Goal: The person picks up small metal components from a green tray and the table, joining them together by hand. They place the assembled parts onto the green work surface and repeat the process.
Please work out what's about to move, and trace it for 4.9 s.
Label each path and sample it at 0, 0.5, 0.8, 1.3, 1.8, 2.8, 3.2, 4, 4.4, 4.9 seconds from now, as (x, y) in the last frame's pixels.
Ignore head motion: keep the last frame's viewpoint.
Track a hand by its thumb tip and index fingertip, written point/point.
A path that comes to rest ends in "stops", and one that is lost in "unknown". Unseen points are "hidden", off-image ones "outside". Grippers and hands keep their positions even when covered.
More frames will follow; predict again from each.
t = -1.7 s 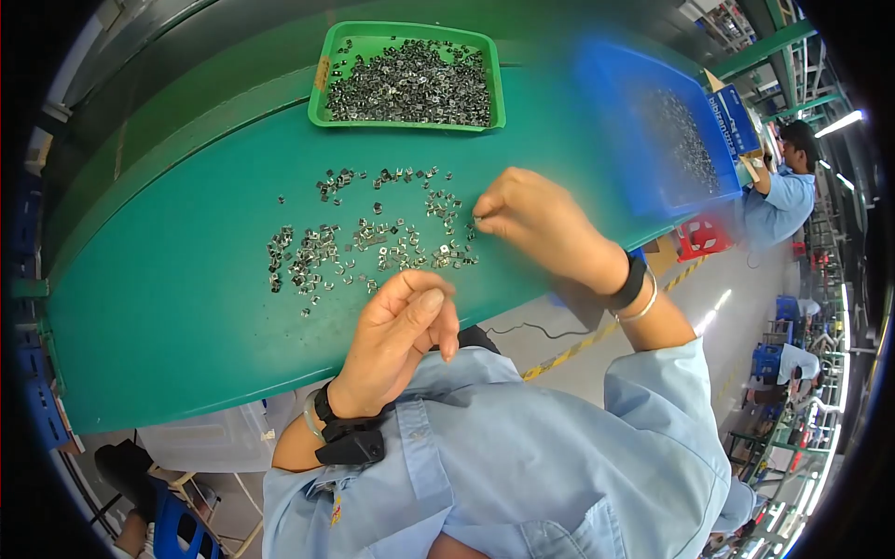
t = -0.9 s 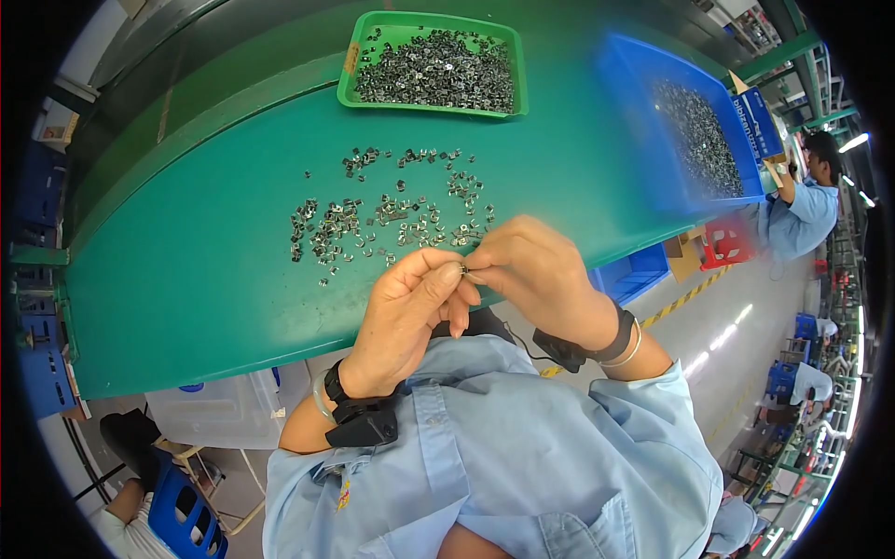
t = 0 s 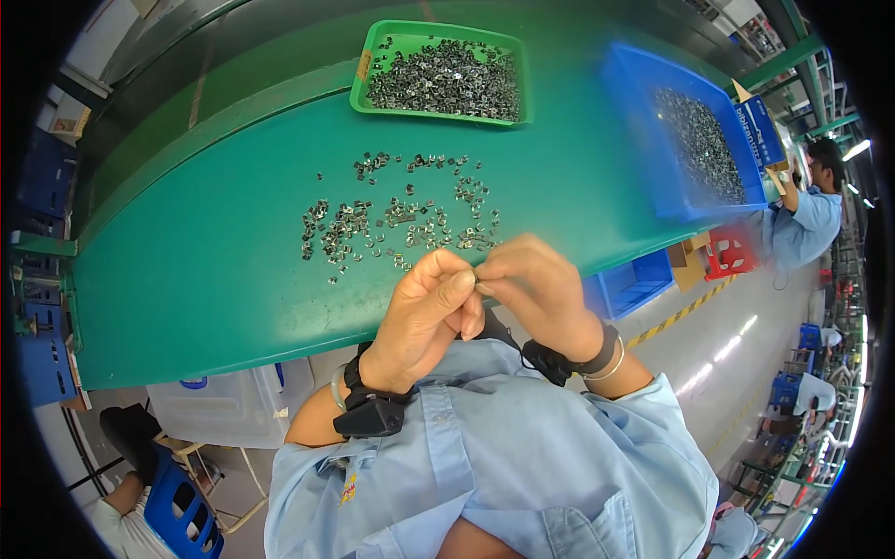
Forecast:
small dark metal component: hidden hidden hidden hidden hidden (483, 214) (466, 265) (471, 279) (482, 277) (476, 287)
left hand: (458, 272)/(467, 282) (456, 275)/(469, 281) (457, 278)/(464, 286) (461, 276)/(471, 288) (447, 262)/(465, 262) (451, 251)/(476, 243) (451, 269)/(474, 266) (457, 275)/(466, 281) (467, 269)/(474, 277) (456, 276)/(468, 284)
right hand: (482, 286)/(486, 271) (483, 289)/(490, 276) (478, 292)/(486, 279) (486, 287)/(492, 280) (507, 169)/(505, 163) (493, 227)/(492, 209) (481, 272)/(483, 257) (481, 286)/(485, 276) (490, 281)/(495, 270) (483, 291)/(489, 283)

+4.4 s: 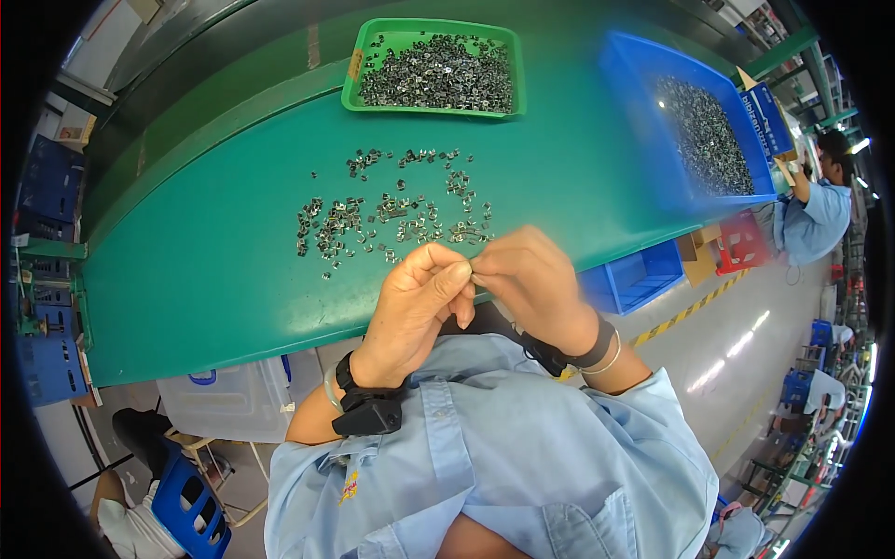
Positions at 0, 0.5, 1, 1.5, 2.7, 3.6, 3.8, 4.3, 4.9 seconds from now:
small dark metal component: (471, 271) (464, 281) (473, 233) hidden hidden hidden hidden hidden hidden
small dark metal component: hidden hidden hidden (474, 158) (449, 256) (446, 264) (444, 260) (444, 260) (446, 269)
left hand: (455, 264)/(463, 271) (442, 270)/(455, 279) (436, 260)/(457, 262) (427, 265)/(449, 263) (431, 255)/(451, 253) (431, 261)/(453, 262) (425, 258)/(451, 261) (427, 259)/(443, 263) (432, 265)/(443, 270)
right hand: (481, 275)/(484, 264) (473, 286)/(476, 277) (484, 233)/(489, 225) (485, 151)/(489, 140) (458, 266)/(457, 245) (461, 267)/(459, 256) unknown

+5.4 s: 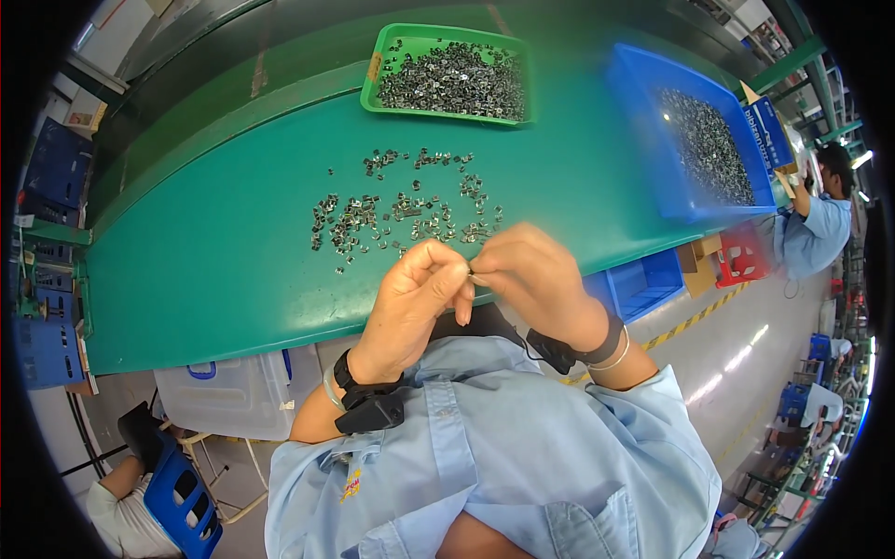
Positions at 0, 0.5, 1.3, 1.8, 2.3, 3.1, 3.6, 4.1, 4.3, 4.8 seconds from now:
small dark metal component: (470, 268) (472, 280) (475, 229) hidden hidden hidden hidden hidden hidden hidden
small dark metal component: hidden hidden hidden hidden (497, 209) (474, 255) (474, 267) (481, 269) (480, 274) hidden
left hand: (460, 267)/(464, 274) (450, 269)/(460, 274) (448, 254)/(466, 256) (432, 254)/(448, 250) (449, 249)/(466, 246) (461, 255)/(473, 248) (460, 259)/(472, 265) (466, 261)/(473, 270) (463, 263)/(473, 270) (453, 245)/(468, 242)
right hand: (482, 276)/(484, 265) (476, 286)/(483, 275) (483, 232)/(485, 223) (514, 171)/(510, 159) (509, 220)/(505, 203) (485, 260)/(487, 245) (482, 273)/(484, 260) (490, 277)/(495, 264) (487, 281)/(494, 267) (495, 174)/(496, 167)

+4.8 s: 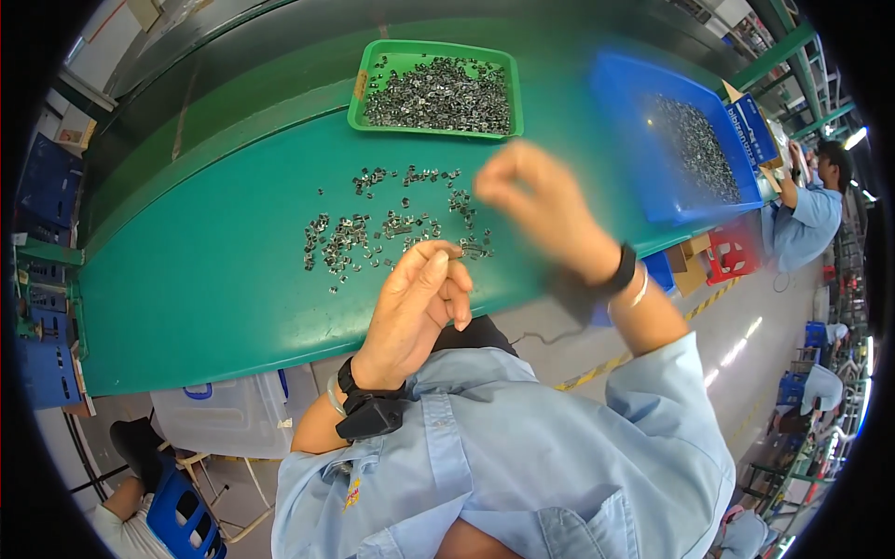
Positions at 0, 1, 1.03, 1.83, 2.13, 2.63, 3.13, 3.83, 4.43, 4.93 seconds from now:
small dark metal component: hidden (473, 252) (472, 257) (473, 275) (476, 271) (470, 251) hidden hidden hidden hidden
left hand: (444, 260)/(459, 257) (453, 261)/(466, 259) (454, 261)/(467, 259) (456, 271)/(466, 275) (457, 265)/(470, 272) (449, 252)/(465, 250) (437, 262)/(455, 256) (459, 267)/(476, 268) (456, 269)/(467, 267) (460, 268)/(469, 275)
right hand: (484, 189)/(484, 181) (490, 258)/(490, 245) (489, 261)/(489, 248) (481, 280)/(482, 267) (484, 275)/(490, 263) (480, 237)/(485, 225) (511, 198)/(513, 185) (483, 273)/(487, 260) (481, 273)/(483, 261) (482, 283)/(485, 271)

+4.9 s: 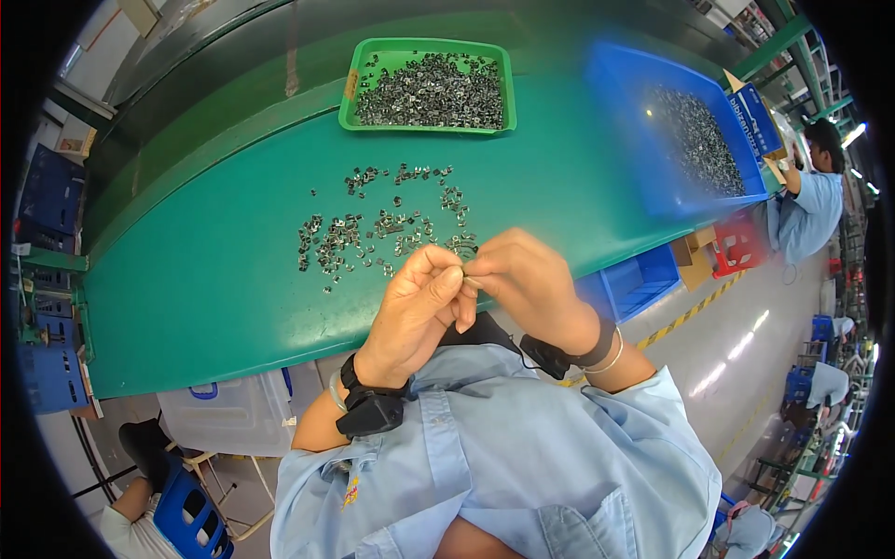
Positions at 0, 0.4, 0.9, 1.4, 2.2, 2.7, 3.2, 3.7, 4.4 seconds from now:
small dark metal component: hidden hidden hidden hidden hidden (449, 171) (446, 223) (446, 253) (446, 264)
left hand: (450, 267)/(460, 274) (457, 271)/(466, 278) (453, 273)/(463, 280) (434, 254)/(448, 262) (416, 255)/(431, 248) (419, 268)/(432, 259) (418, 252)/(433, 246) (429, 253)/(443, 253) (432, 263)/(445, 260)
right hand: (473, 282)/(475, 270) (485, 280)/(486, 269) (477, 286)/(484, 274) (466, 268)/(469, 261) (472, 98)/(468, 93) (465, 173)/(461, 161) (454, 230)/(426, 174) (454, 261)/(428, 222) (458, 272)/(456, 257)

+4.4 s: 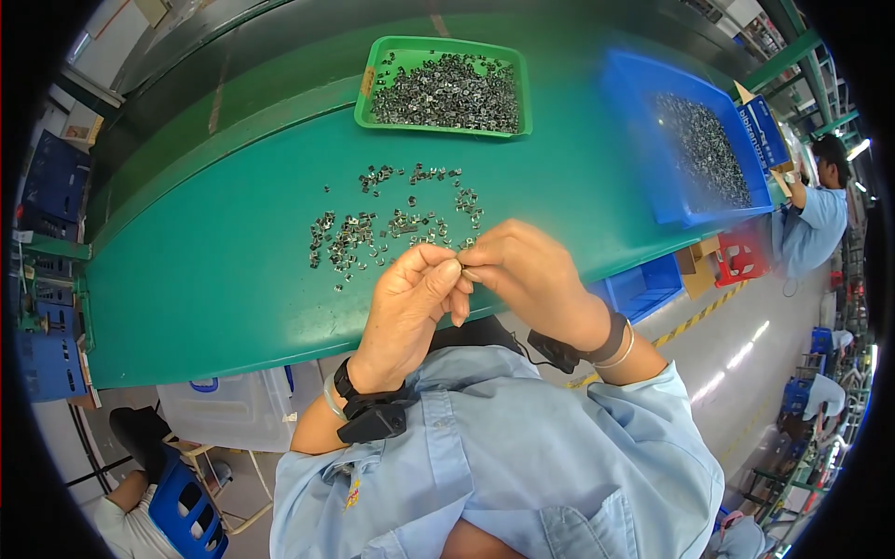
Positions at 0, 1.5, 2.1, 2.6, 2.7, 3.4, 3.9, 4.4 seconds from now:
small dark metal component: hidden hidden (475, 195) (456, 242) (452, 252) (462, 272) (465, 287) (468, 276)
left hand: (448, 264)/(460, 262) (432, 258)/(449, 258) (427, 266)/(443, 261) (441, 251)/(464, 248) (437, 255)/(460, 250) (451, 270)/(460, 278) (455, 280)/(459, 288) (443, 271)/(462, 274)
right hand: (473, 274)/(472, 259) (489, 152)/(490, 149) (490, 200)/(483, 189) (466, 248)/(470, 232) (460, 260)/(464, 244) (475, 291)/(482, 280) (477, 302)/(480, 292) (475, 282)/(481, 271)

